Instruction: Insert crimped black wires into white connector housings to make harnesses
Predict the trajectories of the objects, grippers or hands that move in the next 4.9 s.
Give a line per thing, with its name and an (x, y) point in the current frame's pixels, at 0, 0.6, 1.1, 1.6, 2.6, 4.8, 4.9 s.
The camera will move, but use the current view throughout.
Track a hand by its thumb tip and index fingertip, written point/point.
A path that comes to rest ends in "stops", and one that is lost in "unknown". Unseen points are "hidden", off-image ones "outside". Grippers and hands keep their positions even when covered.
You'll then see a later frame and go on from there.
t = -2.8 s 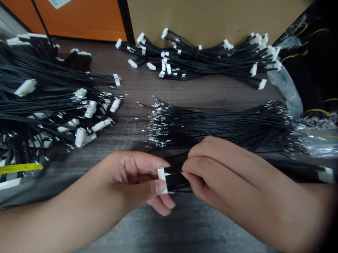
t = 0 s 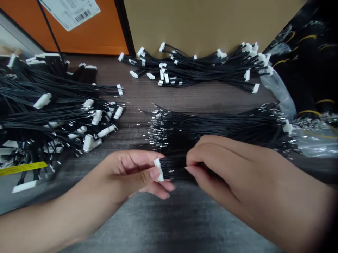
black wire harness with white connectors: (178, 169) (172, 171) (171, 171) (187, 151) (172, 165) stops
single crimped black wire: hidden hidden hidden (179, 173) (177, 166) (184, 174) (178, 170)
left hand: (179, 177)/(171, 175) (182, 174)/(182, 174) (187, 173)/(175, 172) (170, 158)/(166, 154) (176, 167)/(172, 160) (176, 175)/(177, 163) (176, 175)/(175, 166)
right hand: (202, 165)/(194, 186) (189, 165)/(179, 182) (189, 163)/(181, 181) (184, 174)/(179, 178) (188, 164)/(188, 186) (193, 163)/(186, 175) (192, 164)/(187, 183)

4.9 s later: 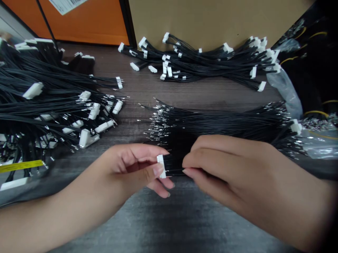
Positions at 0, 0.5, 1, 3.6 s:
black wire harness with white connectors: (177, 165) (180, 173) (193, 169) hidden
single crimped black wire: (182, 169) (186, 165) (190, 152) hidden
left hand: (181, 175)/(180, 165) (178, 188)/(183, 175) (178, 177)/(181, 167) (206, 126)/(207, 111)
right hand: (197, 163)/(190, 182) (182, 161)/(188, 173) (195, 149)/(193, 163) outside

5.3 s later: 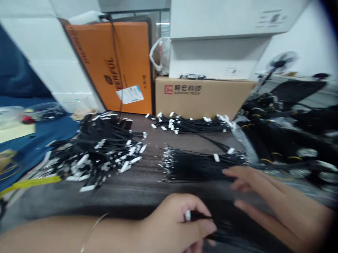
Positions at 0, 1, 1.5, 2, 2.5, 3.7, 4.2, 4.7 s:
black wire harness with long white connector: (224, 231) (231, 216) (220, 215) (215, 212) (214, 216) (212, 197) (187, 195) (188, 196)
left hand: (228, 221)/(204, 222) (195, 231)/(192, 217) (192, 240)/(190, 228) (193, 223)/(196, 212) (192, 241)/(191, 225) (189, 200)/(183, 195) (187, 196)/(182, 191) (191, 196)/(184, 192)

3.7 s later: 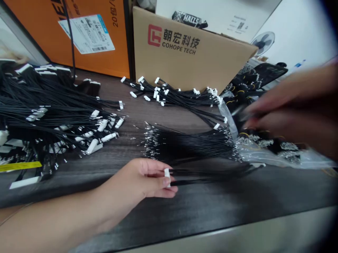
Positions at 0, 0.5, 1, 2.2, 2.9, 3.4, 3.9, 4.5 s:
black wire harness with long white connector: (211, 176) (181, 174) (182, 175) (180, 176) (178, 176) stops
single crimped black wire: hidden (183, 177) (182, 176) (180, 177) (177, 183) stops
left hand: (185, 182)/(176, 175) (181, 177)/(174, 171) (186, 177)/(176, 171) (184, 176)/(177, 173) (182, 180)/(178, 172) (180, 179)/(178, 171) (182, 175)/(180, 172) (178, 176)/(178, 173)

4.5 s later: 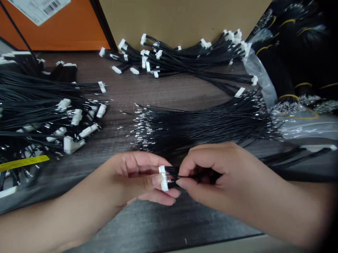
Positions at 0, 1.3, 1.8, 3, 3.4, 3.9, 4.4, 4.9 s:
black wire harness with long white connector: (174, 177) (176, 176) (174, 176) (176, 178) (179, 177) (175, 179) (176, 179) (218, 175)
single crimped black wire: (177, 180) (178, 179) (176, 177) hidden (185, 180) hidden hidden hidden
left hand: (176, 177)/(178, 171) (186, 178)/(180, 171) (181, 176)/(178, 172) (178, 178)/(177, 174) (176, 178)/(174, 172) (182, 174)/(182, 169) (179, 178)/(178, 173) (179, 180)/(174, 170)
right hand: (184, 178)/(183, 191) (184, 172)/(189, 185) (182, 176)/(182, 192) (197, 180)/(197, 198) (207, 180)/(201, 202) (200, 190)/(199, 212) (198, 192)/(201, 214) (174, 140)/(172, 146)

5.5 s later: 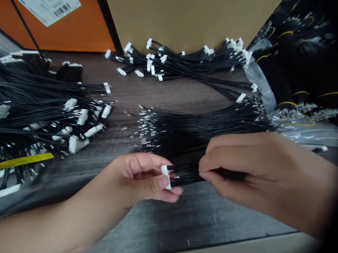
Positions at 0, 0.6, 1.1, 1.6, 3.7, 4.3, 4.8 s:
black wire harness with long white connector: (190, 174) (184, 178) (209, 172) (190, 176) (187, 176) stops
single crimped black wire: (196, 174) (186, 176) (194, 141) (195, 171) hidden (192, 175) (190, 175)
left hand: (179, 178)/(175, 169) (184, 186)/(176, 176) (182, 184)/(174, 172) (185, 183)/(176, 174) (182, 183)/(175, 173) (190, 179)/(179, 171) (191, 179)/(178, 168)
right hand: (210, 162)/(213, 186) (192, 162)/(194, 179) (201, 135)/(196, 148) (205, 163)/(211, 181) unknown

